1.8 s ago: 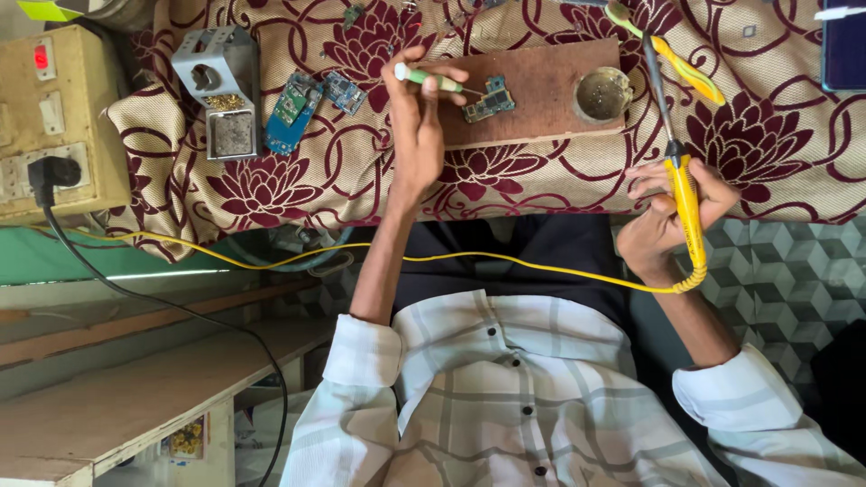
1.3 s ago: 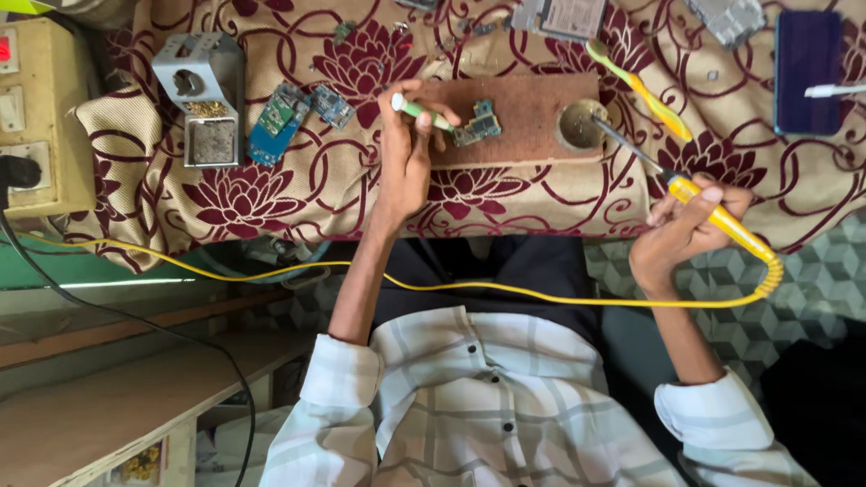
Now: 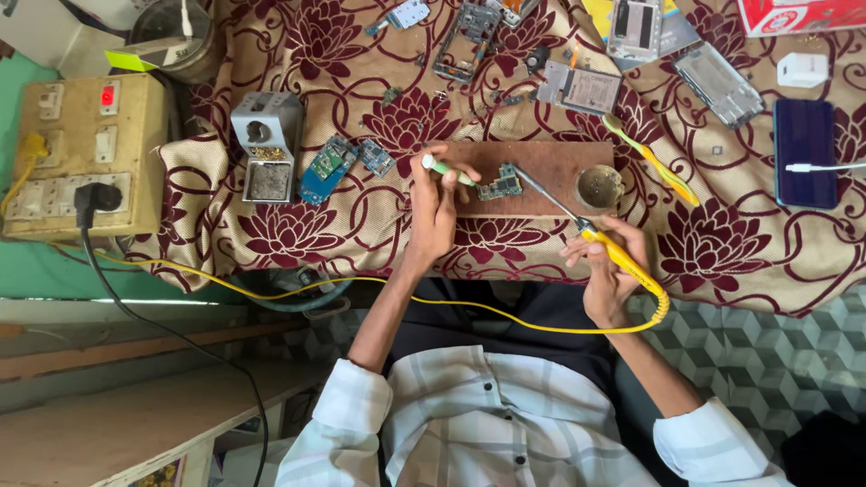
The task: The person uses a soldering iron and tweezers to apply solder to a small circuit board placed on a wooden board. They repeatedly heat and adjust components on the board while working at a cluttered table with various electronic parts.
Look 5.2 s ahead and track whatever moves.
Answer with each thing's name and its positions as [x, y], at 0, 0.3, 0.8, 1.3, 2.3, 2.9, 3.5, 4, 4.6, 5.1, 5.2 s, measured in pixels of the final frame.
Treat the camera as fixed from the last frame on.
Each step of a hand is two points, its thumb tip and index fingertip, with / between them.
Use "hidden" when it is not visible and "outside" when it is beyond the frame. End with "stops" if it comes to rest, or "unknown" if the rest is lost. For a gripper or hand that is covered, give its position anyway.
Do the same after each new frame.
yellow soldering iron: [598, 239] [604, 238] [604, 238] [598, 241] [595, 244] [577, 251] [568, 256] [555, 270] [723, 234] [695, 242] [692, 240]
left hand: [448, 169]/[447, 147] [447, 178]/[440, 156] [445, 180]/[437, 157] [442, 181]/[436, 157] stops
right hand: [597, 244]/[601, 225] [612, 235]/[608, 223] [616, 235]/[612, 232] [606, 235]/[607, 237] [602, 238]/[601, 243] [583, 243]/[587, 252] [567, 252]/[572, 249] [552, 268]/[552, 259] [707, 233]/[736, 221] [696, 240]/[705, 235] [695, 234]/[702, 232]

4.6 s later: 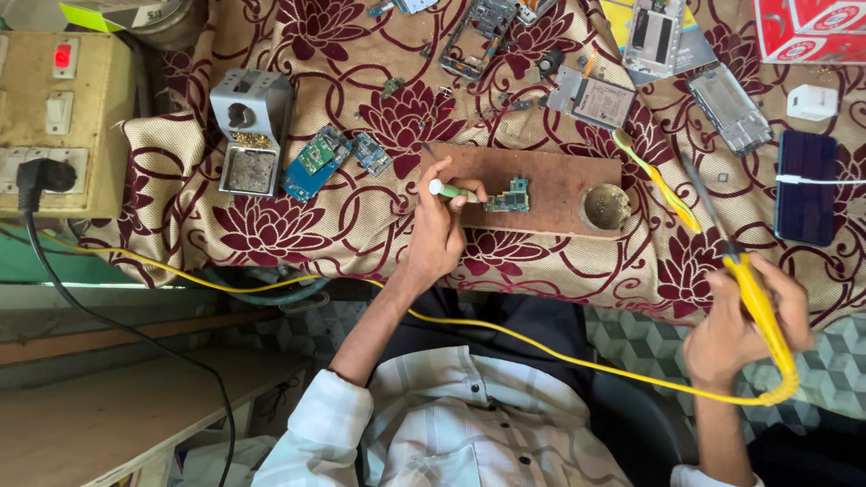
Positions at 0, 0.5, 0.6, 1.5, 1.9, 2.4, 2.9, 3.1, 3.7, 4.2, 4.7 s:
yellow soldering iron: [741, 275] [712, 280] [709, 277] [689, 262] [619, 257] [615, 256] [615, 256] [613, 255] [618, 251] [637, 242] [633, 244]
left hand: [455, 195]/[447, 159] [456, 195]/[445, 162] [456, 195]/[446, 162] [449, 204]/[445, 165] [444, 207]/[439, 160] [451, 196]/[441, 159] [450, 203]/[443, 159] [452, 198]/[442, 159] [451, 200]/[441, 156] [450, 198]/[433, 155] [442, 191]/[422, 150]
right hand: [724, 271]/[756, 263] [715, 279]/[722, 272] [715, 273]/[718, 269] [702, 268]/[697, 252] [631, 258]/[619, 243] [625, 258]/[617, 244] [625, 256]/[617, 243] [625, 254]/[615, 242] [631, 250]/[616, 240] [663, 239]/[635, 238] [654, 243]/[631, 235]

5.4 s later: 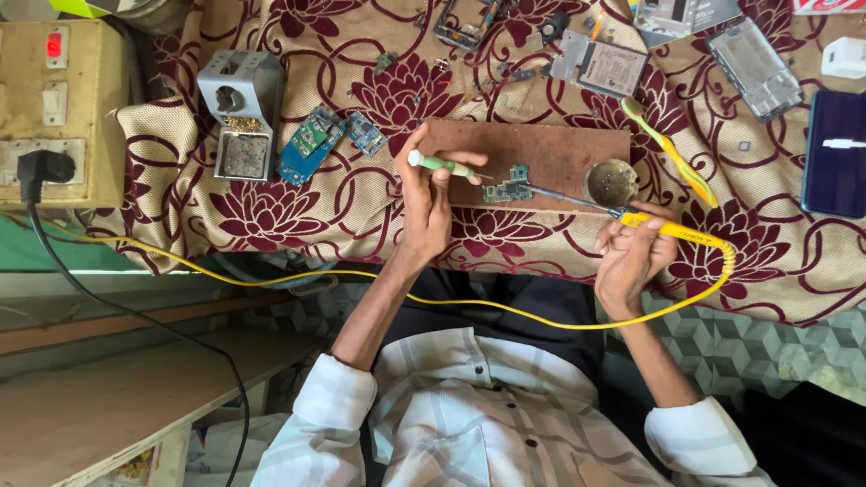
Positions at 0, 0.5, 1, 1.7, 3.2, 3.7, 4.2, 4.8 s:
yellow soldering iron: [637, 221] [636, 220] [630, 219] [625, 221] [634, 218] [618, 237] [653, 245] [696, 240]
green screwdriver with white cap: [444, 165] [457, 177] [440, 167] [449, 171] [444, 164] [441, 141] [445, 155] [440, 153]
small L-shaped circuit board: [510, 188] [510, 189] [508, 181] [508, 176] [501, 171] [499, 165] [510, 170] [509, 168]
left hand: [440, 168]/[428, 128] [456, 174]/[453, 138] [439, 167]/[431, 132] [449, 172]/[442, 142] [440, 175]/[437, 133] [438, 145]/[430, 111] [441, 155]/[436, 120] [439, 152]/[431, 121]
right hand: [660, 223]/[635, 210] [659, 220]/[636, 209] [646, 216]/[627, 207] [638, 213]/[626, 211] [640, 208]/[643, 214] [625, 245]/[634, 226] [658, 266]/[663, 239] [713, 255]/[713, 237]

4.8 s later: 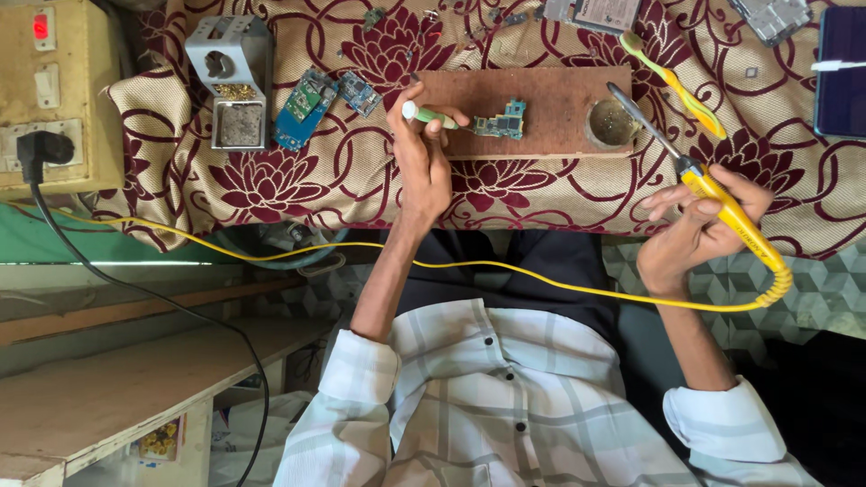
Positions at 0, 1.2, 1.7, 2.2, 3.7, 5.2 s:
yellow soldering iron: [700, 184] [717, 146] [675, 198] [651, 205] [599, 169] [592, 170]
green screwdriver with white cap: [433, 116] [434, 126] [504, 89] [456, 97] [434, 122] [428, 117]
left hand: [432, 115]/[423, 84] [432, 128]/[422, 96] [496, 98]/[501, 59] [451, 100]/[453, 66] [429, 129]/[418, 94] [428, 127]/[416, 92]
right hand: [716, 196]/[718, 180] [738, 150]/[731, 161] [688, 214]/[692, 193] [652, 231]/[667, 194] [613, 167]/[604, 158] [608, 163]/[595, 161]

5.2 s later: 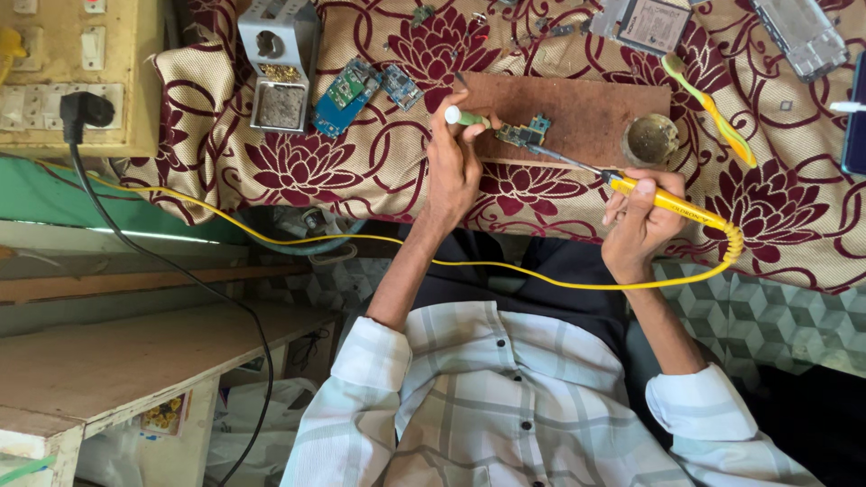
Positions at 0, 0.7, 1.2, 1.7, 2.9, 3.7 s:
yellow soldering iron: [628, 187] [626, 187] [615, 187] [635, 179] [612, 131] [628, 91]
green screwdriver with white cap: [471, 119] [470, 119] [471, 116] [467, 117] [457, 113] [500, 132]
small L-shaped circuit board: [525, 134] [524, 134] [526, 132] [521, 124] [527, 122] [540, 119]
left hand: [468, 130]/[463, 93] [467, 131]/[462, 92] [465, 127]/[462, 86] [461, 126]/[456, 89] [457, 113]/[455, 85] [456, 152]/[488, 109]
right hand: [646, 181]/[631, 178] [646, 182]/[629, 180] [625, 179]/[617, 176] [654, 170]/[643, 168] [603, 118]/[613, 140] [601, 77]/[616, 110]

